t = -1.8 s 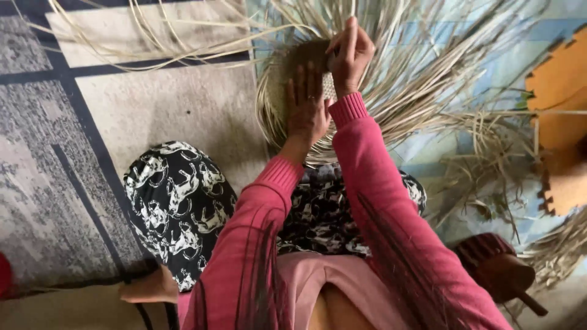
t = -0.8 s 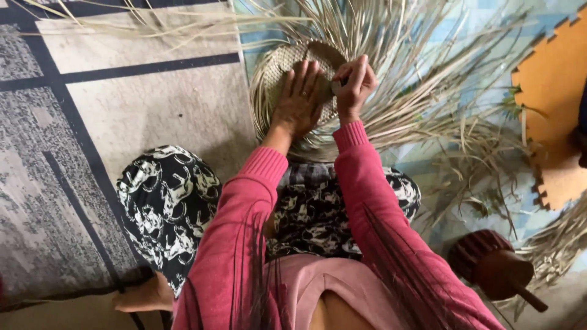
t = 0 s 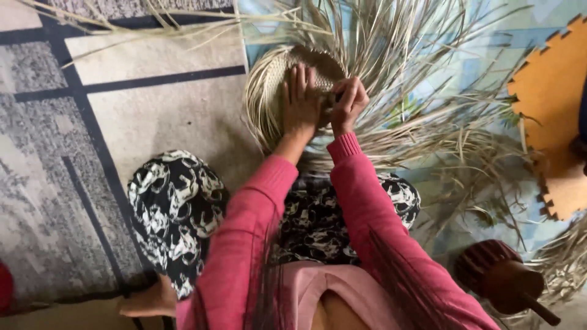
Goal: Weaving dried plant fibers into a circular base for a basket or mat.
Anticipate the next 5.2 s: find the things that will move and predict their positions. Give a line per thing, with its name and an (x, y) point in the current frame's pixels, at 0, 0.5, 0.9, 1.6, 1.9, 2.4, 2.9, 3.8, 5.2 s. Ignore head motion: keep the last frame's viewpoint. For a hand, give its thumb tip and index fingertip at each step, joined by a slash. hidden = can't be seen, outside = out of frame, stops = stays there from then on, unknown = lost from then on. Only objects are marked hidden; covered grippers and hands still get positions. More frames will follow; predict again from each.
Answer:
round woven fiber base with loose strands: (305, 92) (297, 110) (299, 120) (298, 113) (300, 111) (302, 99) (316, 103) (313, 102) (310, 108)
small gray stone pestle: (334, 101) (331, 109) hidden hidden hidden (337, 111) (375, 85) (354, 96) (339, 115)
left hand: (325, 98)/(318, 71) (316, 119)/(309, 89) (325, 126)/(319, 96) (323, 122)/(318, 94) (325, 122)/(322, 91) (323, 112)/(320, 79) (329, 121)/(327, 88) (328, 119)/(323, 86) (323, 81)/(332, 73)
right hand: (355, 78)/(335, 94) (339, 73)/(343, 74) (356, 88)/(333, 109) (347, 62)/(325, 87) (345, 67)/(329, 90) (359, 81)/(338, 104) (410, 61)/(390, 78) (381, 66)/(363, 89) (352, 94)/(339, 110)

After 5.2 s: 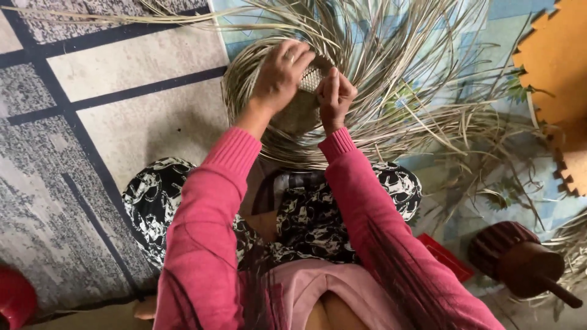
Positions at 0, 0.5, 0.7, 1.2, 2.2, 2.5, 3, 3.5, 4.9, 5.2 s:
left hand: (305, 62)/(313, 53) (317, 45)/(314, 43) (319, 28)/(312, 26) (304, 37)/(308, 30) (303, 43)/(308, 44) (304, 39)/(305, 45) (311, 44)/(306, 51) (313, 47)/(310, 53) (316, 48)/(311, 52) (315, 41)/(308, 47)

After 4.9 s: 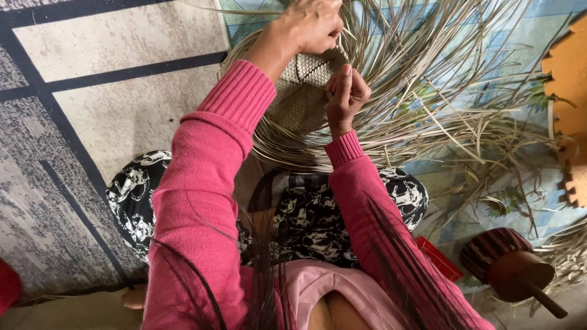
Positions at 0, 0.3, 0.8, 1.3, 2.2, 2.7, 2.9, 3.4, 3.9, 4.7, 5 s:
round woven fiber base with loose strands: (302, 88) (302, 89) (302, 89) (303, 89) (306, 86) (299, 82) (298, 76) (300, 75) (302, 84) (303, 81) (304, 80)
small gray stone pestle: hidden hidden hidden hidden (329, 95) (332, 93) (332, 92) (331, 91) (337, 68) (339, 57) (338, 80)
left hand: (331, 34)/(326, 38) (332, 26)/(323, 32) (334, 26)/(323, 35) (333, 32)/(336, 37) (333, 35)/(334, 36) (323, 61)/(328, 45) (324, 71)/(324, 43) (330, 72)/(327, 44) (325, 83)/(305, 56) (323, 87)/(310, 55) (329, 83)/(311, 54)
right hand: (348, 68)/(332, 88) (347, 69)/(332, 88) (347, 68)/(333, 88) (349, 69)/(333, 87) (347, 69)/(334, 91) (355, 67)/(342, 89) (360, 66)/(345, 87) (358, 64)/(345, 86) (364, 37)/(349, 65) (363, 27)/(352, 56) (359, 47)/(346, 73)

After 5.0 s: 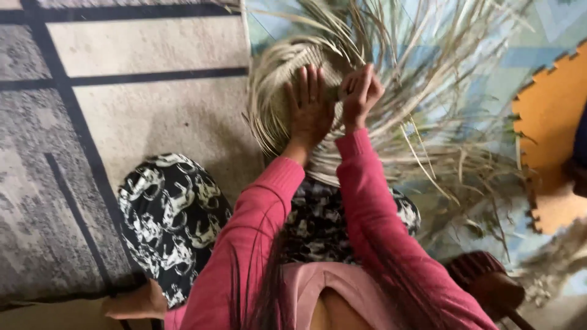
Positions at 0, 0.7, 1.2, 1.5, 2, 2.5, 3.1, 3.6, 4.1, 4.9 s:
round woven fiber base with loose strands: (310, 92) (296, 84) (298, 80) (304, 85) (310, 83) (308, 82) (305, 81) (303, 85) (307, 82) (311, 85)
small gray stone pestle: (344, 93) (334, 94) (338, 89) (341, 65) hidden hidden hidden hidden hidden (342, 77)
left hand: (332, 96)/(318, 69) (328, 99)/(322, 71) (327, 95)/(321, 63) (327, 101)/(328, 68) (326, 94)/(324, 62) (342, 95)/(345, 73) (337, 98)/(350, 81) (347, 109)/(350, 87) (325, 90)/(311, 62) (330, 98)/(314, 67)
right hand: (366, 65)/(352, 87) (352, 76)/(347, 89) (359, 60)/(347, 85) (370, 30)/(355, 51) (350, 95)/(360, 104) (365, 84)/(367, 103) (358, 84)/(362, 102) (353, 77)/(363, 97) (359, 76)/(368, 99) (361, 48)/(346, 69)

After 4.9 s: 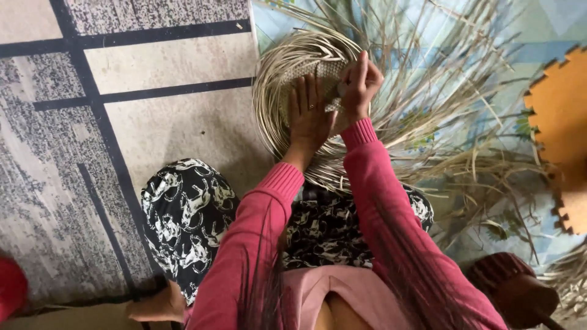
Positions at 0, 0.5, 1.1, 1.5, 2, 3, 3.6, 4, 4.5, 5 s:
small gray stone pestle: (344, 87) (343, 91) hidden hidden hidden (338, 110) (329, 91) (330, 107) (329, 106) (325, 103)
left hand: (335, 107)/(318, 79) (336, 108)/(320, 80) (335, 45)/(337, 39) (320, 38)/(321, 43) (325, 46)/(330, 38) (337, 124)/(308, 83) (327, 116)/(313, 82) (341, 117)/(309, 83) (339, 123)/(309, 86) (325, 122)/(309, 85)
right hand: (361, 58)/(348, 80) (363, 61)/(347, 82) (356, 73)/(342, 90) (355, 70)/(342, 88) (357, 59)/(342, 85) (353, 81)/(340, 104) (343, 57)/(329, 78) (346, 81)/(332, 99) (345, 75)/(332, 94) (342, 72)/(327, 97)

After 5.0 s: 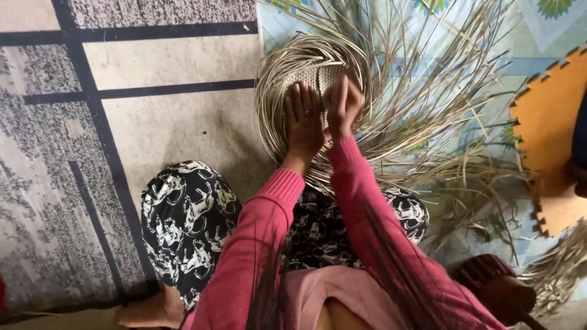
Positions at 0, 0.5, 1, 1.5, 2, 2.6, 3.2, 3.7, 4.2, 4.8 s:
small gray stone pestle: (327, 104) (327, 99) (324, 79) (329, 87) (333, 94) hidden hidden (361, 103) (333, 92) (339, 73)
left hand: (324, 123)/(311, 86) (315, 123)/(312, 86) (329, 118)/(310, 84) (328, 117)/(311, 86) (333, 119)/(313, 87) (321, 117)/(314, 88) (319, 115)/(314, 86) (328, 102)/(309, 77) (327, 97)/(319, 75) (331, 100)/(322, 76)
right hand: (345, 74)/(330, 98) (333, 73)/(327, 93) (337, 53)/(327, 75) (327, 42)/(319, 59) (347, 67)/(335, 87) (321, 46)/(316, 60) (314, 35)/(309, 57) (393, 75)/(377, 96) (351, 61)/(336, 78) (353, 47)/(340, 64)

